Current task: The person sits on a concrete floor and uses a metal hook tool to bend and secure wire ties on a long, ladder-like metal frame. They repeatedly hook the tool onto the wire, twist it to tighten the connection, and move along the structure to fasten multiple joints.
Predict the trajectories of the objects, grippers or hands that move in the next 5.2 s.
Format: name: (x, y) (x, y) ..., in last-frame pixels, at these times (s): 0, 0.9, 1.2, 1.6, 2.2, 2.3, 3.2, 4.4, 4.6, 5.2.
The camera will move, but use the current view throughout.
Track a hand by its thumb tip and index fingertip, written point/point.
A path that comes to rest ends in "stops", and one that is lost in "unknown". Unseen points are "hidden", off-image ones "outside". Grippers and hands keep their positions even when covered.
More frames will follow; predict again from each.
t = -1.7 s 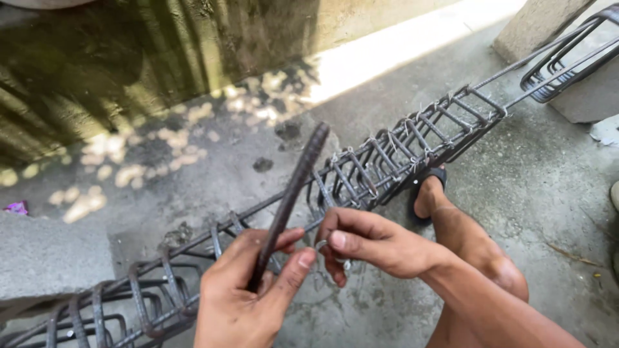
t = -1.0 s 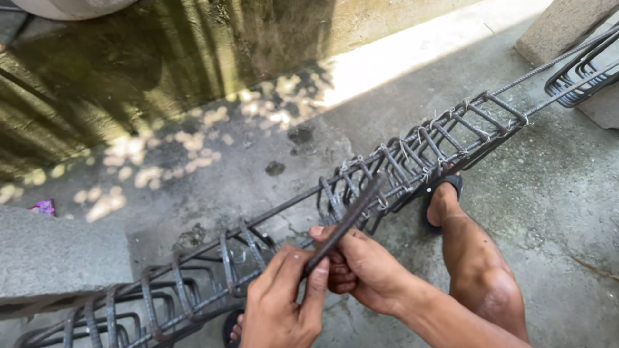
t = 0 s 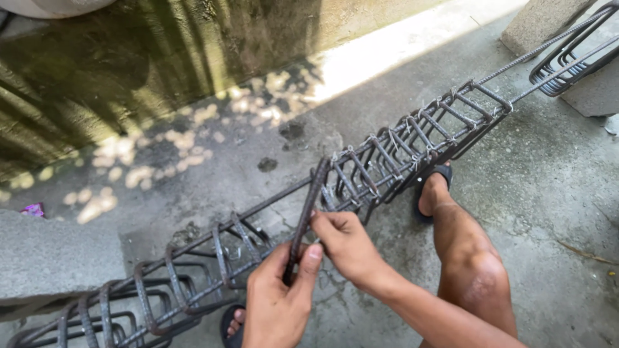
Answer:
rebar hook tool with looped handle: (306, 218) (313, 214) (320, 217) (324, 218) (299, 211) (273, 210) (318, 249) (277, 263) (269, 274) (276, 281)
short silver tie wire: (315, 242) hidden hidden hidden (311, 230) (331, 219) (366, 178) (364, 196) (360, 206) (374, 213)
left hand: (312, 255)/(312, 266) (310, 255)/(315, 245) (315, 258)/(321, 246) (308, 261)/(314, 246) (300, 251)/(309, 240) (283, 251)/(292, 240) (316, 271)/(311, 242) (261, 284)/(280, 260) (256, 291)/(276, 268) (264, 298)/(291, 278)
right hand: (314, 215)/(313, 244) (322, 218)/(321, 237) (330, 220)/(333, 236) (325, 223)/(333, 244) (320, 234)/(321, 224) (336, 217)/(344, 209) (372, 169)/(373, 159) (371, 192)/(359, 196) (364, 202)/(353, 206) (376, 201)/(365, 203)

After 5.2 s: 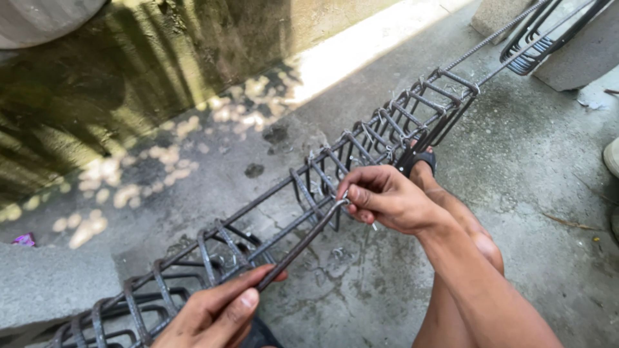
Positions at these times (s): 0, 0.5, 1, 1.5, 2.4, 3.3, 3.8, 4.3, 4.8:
rebar hook tool with looped handle: (263, 283) (237, 277) (269, 247) (277, 246) (263, 243) (242, 245) (304, 255) (335, 238) (238, 223)
short silver tie wire: (352, 205) (357, 209) (290, 220) (292, 253) (284, 236) (272, 237) (342, 151) (354, 148) (363, 143)
left hand: (252, 301)/(278, 278) (233, 291)/(244, 288) (291, 256)/(292, 244) (309, 273)/(289, 244) (289, 255)/(287, 242) (271, 254)/(268, 243) (307, 242)/(303, 229) (325, 217)/(324, 211) (257, 210)/(259, 204)
right hand: (352, 193)/(342, 196) (351, 199)/(340, 198) (300, 223)/(285, 220) (297, 254)/(282, 255) (287, 237)/(274, 238) (285, 260)/(269, 228) (341, 168)/(339, 154) (350, 161)/(348, 148) (362, 152)/(357, 147)

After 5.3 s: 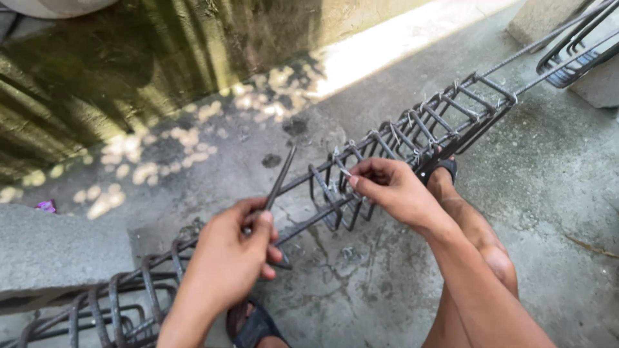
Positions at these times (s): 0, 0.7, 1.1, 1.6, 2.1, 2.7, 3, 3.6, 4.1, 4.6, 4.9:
rebar hook tool with looped handle: (257, 232) (271, 259) (274, 259) (272, 262) (265, 265) (257, 259) (260, 260) (259, 259) (262, 263) (268, 263) (268, 262)
short silver tie wire: (347, 174) (345, 199) (340, 201) (341, 191) (347, 200) (339, 201) (335, 208) (337, 199) (334, 220) (337, 204) (337, 208)
left hand: (267, 222)/(270, 209) (281, 247)/(276, 216) (284, 250)/(275, 218) (281, 252)/(272, 221) (276, 254)/(270, 227) (268, 252)/(268, 233) (269, 254)/(268, 236) (266, 256)/(269, 247) (268, 260)/(270, 256) (270, 268)/(274, 255) (270, 268)/(276, 254)
right hand: (355, 184)/(348, 181) (343, 211)/(350, 212) (340, 202)/(348, 207) (343, 186)/(349, 200) (347, 198)/(355, 210) (340, 201)/(347, 205) (340, 216)/(343, 213) (336, 192)/(342, 198) (339, 232)/(346, 228) (340, 202)/(347, 206) (338, 207)/(347, 211)

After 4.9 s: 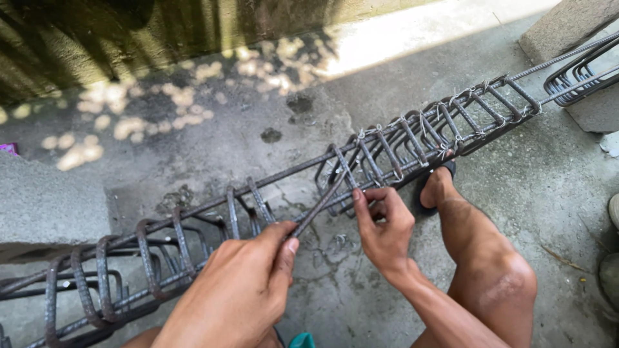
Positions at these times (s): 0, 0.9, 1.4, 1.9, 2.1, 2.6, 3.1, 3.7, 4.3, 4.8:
rebar hook tool with looped handle: (283, 246) (282, 249) (281, 240) (272, 240) (272, 242) (273, 249) (272, 270) (288, 277) (293, 277) (298, 280)
left hand: (288, 253)/(291, 238) (287, 257)/(290, 239) (288, 245)/(287, 226) (284, 241)/(281, 223) (285, 243)/(284, 223) (276, 253)/(283, 242) (271, 277)/(285, 259) (289, 288)/(299, 267) (293, 285)/(306, 264) (302, 288)/(308, 265)
right hand: (355, 196)/(363, 201) (343, 208)/(351, 213) (342, 216)/(342, 213) (359, 198)/(361, 191) (358, 193)/(358, 187) (368, 197)/(366, 192) (369, 197)/(366, 190) (369, 195)/(366, 190) (369, 195)/(360, 188) (363, 190)/(356, 184)

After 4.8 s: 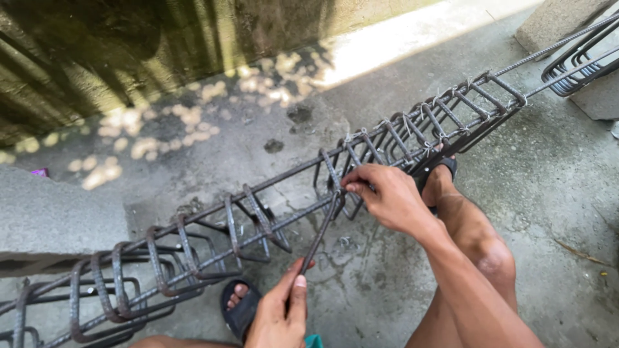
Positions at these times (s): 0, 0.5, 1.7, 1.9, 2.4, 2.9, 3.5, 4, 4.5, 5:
rebar hook tool with looped handle: (298, 278) (283, 276) (302, 279) (285, 293) (285, 287) (309, 223) (264, 202) (277, 218) (314, 219) (324, 238)
short silver tie wire: (340, 190) (335, 191) hidden hidden hidden (384, 198) (371, 196) (366, 196) (372, 200) hidden
left hand: (301, 286)/(308, 264) (285, 285)/(297, 264) (298, 291)/(310, 272) (283, 306)/(284, 271) (302, 309)/(275, 305) (323, 253)/(317, 252) (222, 162)/(230, 201) (269, 219)/(275, 218) (337, 238)/(325, 249) (369, 258)/(338, 277)
right hand: (355, 189)/(348, 183) (347, 188)/(344, 185) (327, 201)/(337, 178) (334, 195)/(336, 182) (333, 195)/(334, 185) (335, 210)/(333, 181) (336, 208)/(333, 181) (338, 207)/(334, 182) (337, 209)/(328, 184) (335, 207)/(324, 190)

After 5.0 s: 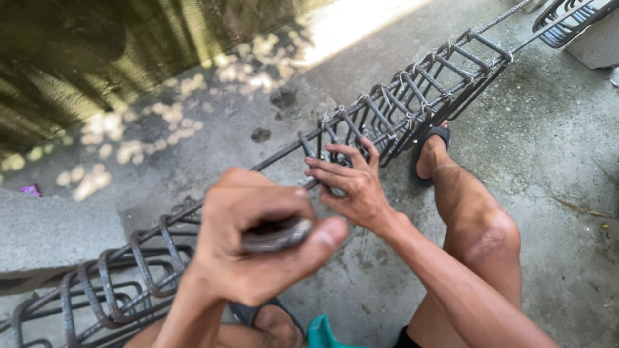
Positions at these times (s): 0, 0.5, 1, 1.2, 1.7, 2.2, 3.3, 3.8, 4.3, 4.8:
rebar hook tool with looped handle: (285, 220) (233, 169) (208, 159) (202, 184) (208, 237) (247, 297) (284, 272) (275, 297) (354, 288) (409, 266)
left hand: (333, 235)/(304, 257) (234, 108)/(230, 156) (139, 78)/(178, 127) (91, 116)/(147, 156) (66, 227)/(149, 240) (140, 338)/(204, 300) (156, 254)/(201, 313) (192, 322)/(202, 334) (355, 339)/(353, 325) (437, 334)/(463, 304)
right hand: (320, 189)/(306, 173) (321, 194)/(309, 182) (324, 193)/(310, 182) (322, 194)/(306, 179) (323, 191)/(303, 179) (316, 203)/(303, 184) (327, 198)/(312, 189) (328, 197)/(310, 184) (340, 192)/(313, 186) (315, 196)/(340, 158)

